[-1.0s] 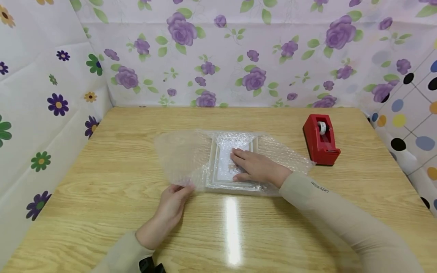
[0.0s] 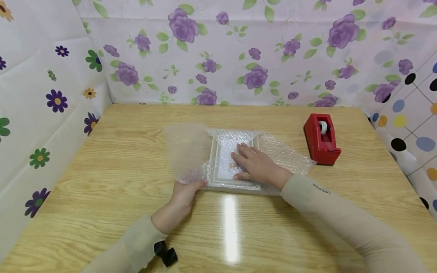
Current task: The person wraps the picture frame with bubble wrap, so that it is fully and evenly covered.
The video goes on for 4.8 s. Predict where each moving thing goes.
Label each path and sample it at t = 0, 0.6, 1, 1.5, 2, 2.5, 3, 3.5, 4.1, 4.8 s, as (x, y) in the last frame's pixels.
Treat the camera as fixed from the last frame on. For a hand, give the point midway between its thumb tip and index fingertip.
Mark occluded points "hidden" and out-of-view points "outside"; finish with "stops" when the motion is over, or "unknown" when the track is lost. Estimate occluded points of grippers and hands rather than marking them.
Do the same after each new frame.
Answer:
clear bubble wrap sheet: (234, 161) (236, 160) (239, 160) (239, 160) (242, 161) stops
left hand: (202, 175) (202, 176) (204, 176) (202, 175) (206, 166) (207, 153) (211, 153) (216, 152) (219, 154) (219, 155)
right hand: (230, 164) (230, 164) (231, 163) (233, 163) (238, 160) (241, 157) unknown

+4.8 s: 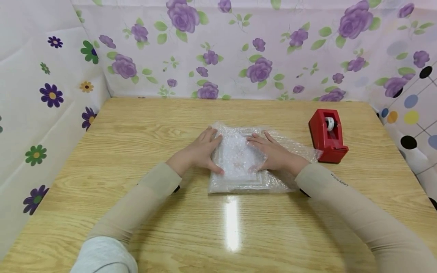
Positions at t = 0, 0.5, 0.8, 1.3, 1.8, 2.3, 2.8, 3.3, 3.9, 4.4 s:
right hand: (246, 155) (246, 154) (250, 152) (243, 154) (232, 162) stops

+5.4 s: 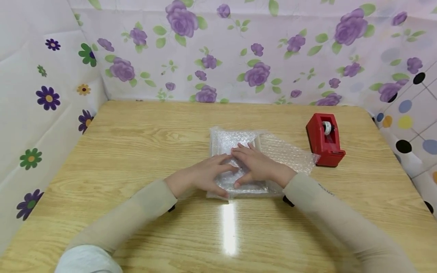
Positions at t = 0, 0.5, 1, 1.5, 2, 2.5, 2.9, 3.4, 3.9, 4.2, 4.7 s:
right hand: (229, 168) (231, 167) (266, 156) (292, 181) (291, 186) (275, 186) (272, 184) (267, 191) (269, 181) (264, 179) (264, 161)

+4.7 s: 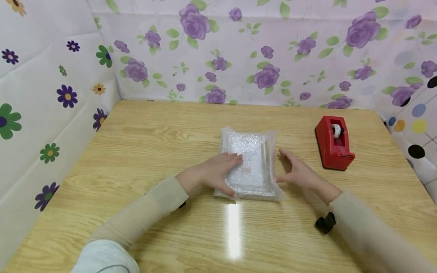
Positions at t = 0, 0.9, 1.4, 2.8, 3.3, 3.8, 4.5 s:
left hand: (236, 176) (236, 176) (236, 176) (235, 178) (230, 167) (233, 160) (236, 170)
right hand: (272, 162) (267, 155) (264, 155) (262, 154) stops

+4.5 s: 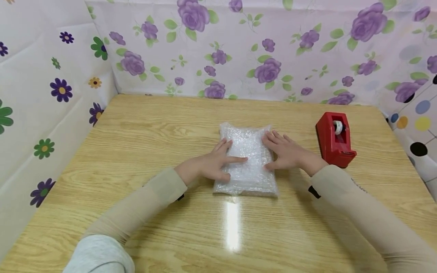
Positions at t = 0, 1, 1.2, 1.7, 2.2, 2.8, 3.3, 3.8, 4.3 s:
right hand: (259, 151) (247, 155) (247, 155) (248, 155) (257, 164) (271, 195) (273, 197) (261, 172) (248, 161)

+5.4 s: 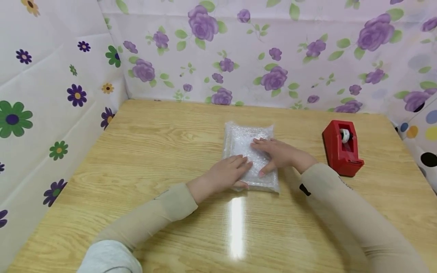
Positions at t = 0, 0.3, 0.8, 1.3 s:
right hand: (251, 158) (252, 158) (261, 162) (294, 154)

